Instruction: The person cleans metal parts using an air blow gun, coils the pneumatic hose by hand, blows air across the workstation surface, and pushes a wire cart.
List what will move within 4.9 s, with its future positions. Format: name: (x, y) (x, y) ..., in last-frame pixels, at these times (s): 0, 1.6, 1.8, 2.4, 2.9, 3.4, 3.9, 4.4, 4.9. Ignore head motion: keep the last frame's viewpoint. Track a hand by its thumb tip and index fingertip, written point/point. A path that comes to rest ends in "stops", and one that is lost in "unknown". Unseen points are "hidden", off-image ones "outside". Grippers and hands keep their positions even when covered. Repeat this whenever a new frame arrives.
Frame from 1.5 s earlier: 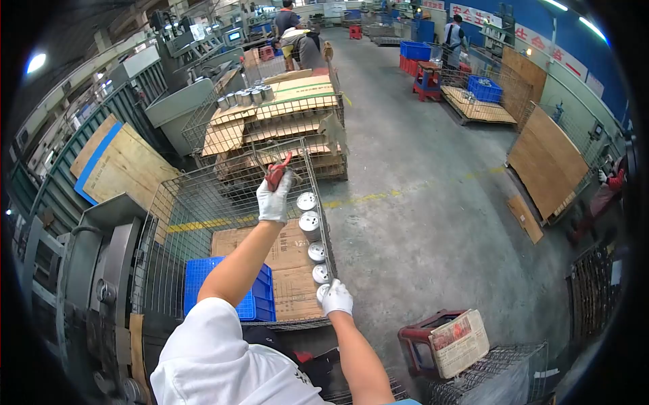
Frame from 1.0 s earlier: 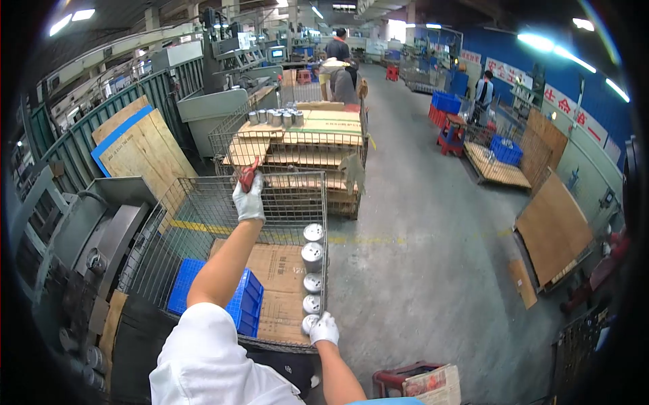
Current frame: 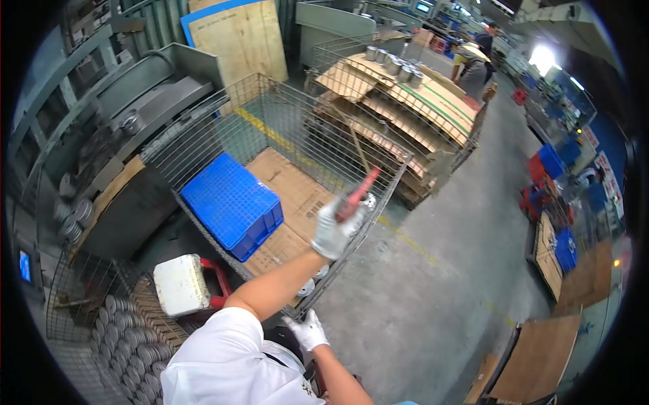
red air blow gun: (356, 196) hidden hidden (558, 127) (435, 41) (356, 22) (361, 3) outside outside
tan pneumatic hose: (358, 147) (526, 176) (514, 166) (461, 97) (395, 33) (371, 50) (372, 37) (319, 6) (312, 9)
left hand: (363, 210)/(362, 191) (418, 124)/(429, 126) (405, 104)/(412, 104) (390, 45)/(385, 43) (417, 52)/(412, 49) (378, 66)/(372, 64) (348, 103)/(342, 105) (298, 58)/(293, 60) (307, 28)/(304, 30)
right hand: (288, 318)/(309, 309) (607, 230)/(604, 228) (600, 234)/(598, 230) (547, 124)/(547, 125) (430, 51)/(424, 55) (355, 30)/(351, 33) (363, 15)/(356, 16) outside outside

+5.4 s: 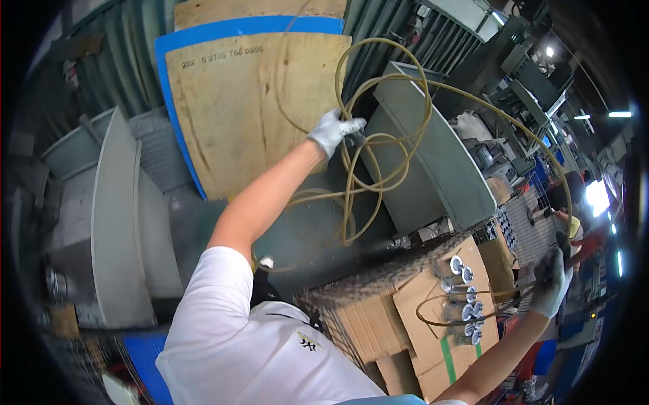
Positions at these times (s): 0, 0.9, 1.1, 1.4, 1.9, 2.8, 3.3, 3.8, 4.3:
red air blow gun: (585, 248) (466, 178) (449, 152) (418, 104) (413, 108) (456, 108) (441, 150) (493, 140) (504, 164)
tan pneumatic hose: (380, 147) (317, 82) (346, 101) (366, 105) (366, 125) (370, 135) (375, 152) (389, 173) (364, 161)
left hand: (363, 121)/(356, 120) (306, 71)/(308, 76) (326, 95)/(333, 90) (345, 107)/(357, 103) (350, 130)/(365, 124) (380, 142)/(396, 129) (407, 147)/(425, 148) (355, 156)/(359, 156) (280, 124)/(279, 125)
right hand: (560, 250)/(562, 235) (442, 179)/(446, 179) (424, 158)/(426, 158) (396, 119)/(398, 122) (388, 109)/(385, 112) (412, 126)/(422, 126) (407, 162)/(413, 158) (452, 154)/(456, 156) (473, 161)/(475, 165)

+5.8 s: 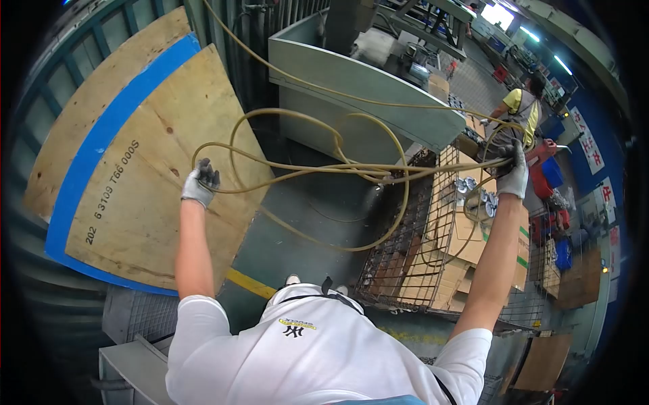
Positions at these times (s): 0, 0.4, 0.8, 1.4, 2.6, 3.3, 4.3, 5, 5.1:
red air blow gun: (540, 153) (491, 107) (474, 104) (339, 139) (184, 161) (261, 151) (222, 109) (173, 148) (151, 160)
tan pneumatic hose: (345, 168) (369, 185) (360, 177) (317, 230) (246, 177) (242, 168) (301, 179) (305, 157) (296, 172)
left hand: (199, 161)/(205, 159) (264, 177)/(256, 166) (386, 217)/(382, 207) (339, 187)/(337, 161) (163, 174)/(172, 173) (251, 174)/(251, 170) (241, 150)/(237, 148) (187, 181)/(183, 180) (166, 186)/(163, 185)
right hand: (518, 144)/(513, 142) (458, 102)/(453, 109) (433, 95)/(427, 101) (326, 174)/(328, 169) (193, 186)/(195, 176) (247, 168)/(246, 167) (353, 105)/(349, 107) (452, 119)/(444, 120) (464, 131)/(455, 128)

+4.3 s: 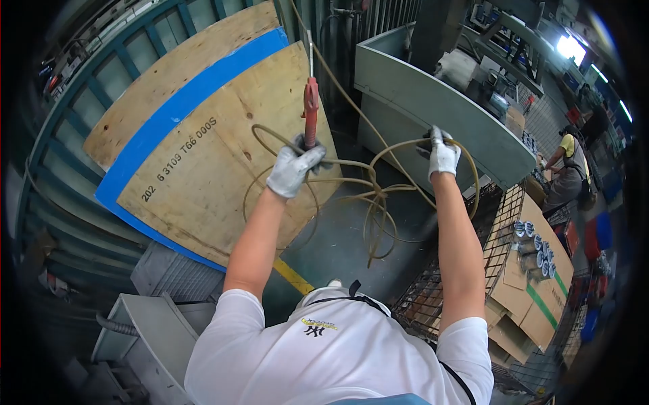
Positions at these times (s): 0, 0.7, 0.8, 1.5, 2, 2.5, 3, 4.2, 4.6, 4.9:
red air blow gun: (310, 106) (253, 133) (229, 140) (110, 154) (136, 108) (252, 133) (342, 159) (451, 203) (402, 169) (355, 145)
tan pneumatic hose: (374, 189) (381, 168) (370, 181) (385, 232) (360, 201) (321, 249) (379, 204) (425, 252) (416, 244) (388, 226)
left hand: (323, 149)/(319, 147) (262, 167)/(258, 165) (240, 167)/(237, 165) (130, 169)/(136, 172) (157, 125)/(164, 127) (154, 42)/(165, 49) (344, 195)/(343, 193) (436, 229)/(442, 226) (384, 205)/(404, 200) (361, 194)/(375, 179)
right hand: (435, 127)/(431, 128) (524, 158)/(517, 157) (533, 172)/(525, 168) (548, 187)/(543, 183) (466, 186)/(457, 186) (456, 188)/(451, 191) (529, 87)/(511, 81) unknown

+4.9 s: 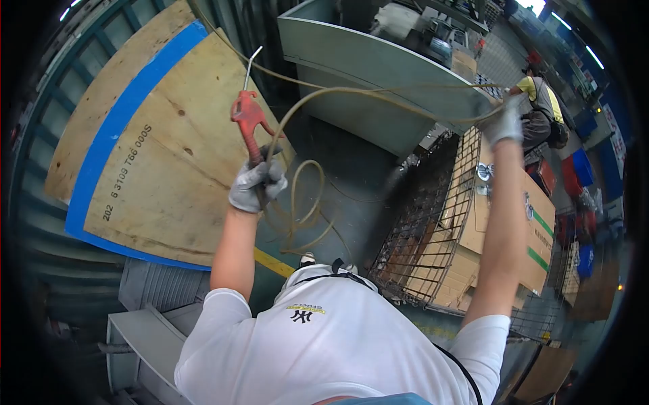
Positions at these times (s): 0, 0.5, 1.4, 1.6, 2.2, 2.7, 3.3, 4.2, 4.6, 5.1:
red air blow gun: (248, 118) (298, 107) (300, 136) (293, 155) (209, 49) (201, 27) (274, 56) (30, 131) (140, 105) (272, 115)
tan pneumatic hose: (304, 192) (285, 184) (309, 202) (285, 211) (230, 170) (246, 136) (321, 160) (281, 122) (294, 129) (344, 155)
left hand: (262, 166)/(279, 147) (307, 149)/(312, 135) (305, 179)/(309, 168) (291, 187)/(292, 180) (231, 85)/(229, 84) (224, 53)/(221, 45) (287, 104)/(292, 94) (52, 136)/(52, 136) (158, 136)/(159, 134) (294, 139)/(295, 134)
right hand: (513, 97)/(490, 92) (293, 214)/(287, 196) (517, 32)/(502, 28) (560, 79)/(557, 71) (351, 153)/(344, 158) (299, 187)/(297, 180) (398, 80)/(382, 83) (490, 146)/(485, 137) (469, 93)/(470, 90) (474, 82)/(455, 76)

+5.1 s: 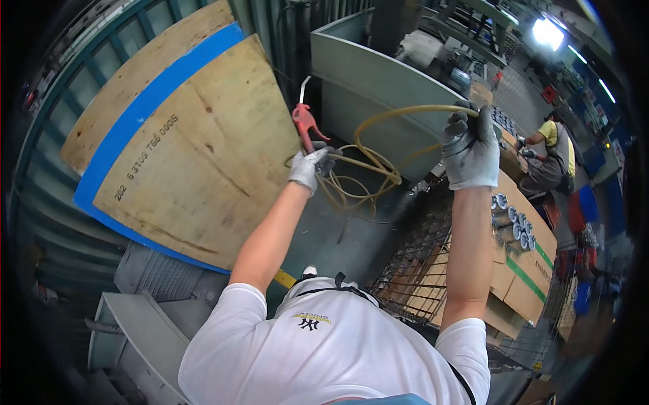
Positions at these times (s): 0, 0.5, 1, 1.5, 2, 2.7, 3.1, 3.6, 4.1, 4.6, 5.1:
red air blow gun: (304, 124) (172, 93) (89, 69) (332, 156) (392, 187) (414, 200) (524, 223) (529, 220) (567, 245) (414, 227) (397, 249)
tan pneumatic hose: (370, 167) (373, 192) (321, 142) (316, 139) (371, 168) (323, 221) (328, 191) (339, 220) (336, 216) (350, 227) (365, 226)
left hand: (322, 148)/(323, 144) (187, 116)/(187, 110) (114, 94)/(115, 86) (306, 174)/(307, 167) (370, 215)/(370, 204) (307, 192)/(305, 185) (250, 175)/(253, 175) (304, 214)/(315, 215) (271, 221)/(270, 216) (391, 247)/(402, 227) (378, 259)/(387, 254)
right hand: (491, 111)/(475, 105) (519, 208)/(516, 205) (503, 183)/(494, 173) (372, 172)/(365, 169) (374, 188)/(374, 185) (401, 206)/(409, 192) (516, 210)/(513, 208) (538, 216)/(536, 212) (560, 248)/(553, 239) (402, 230)/(414, 216) (397, 254)/(395, 244)

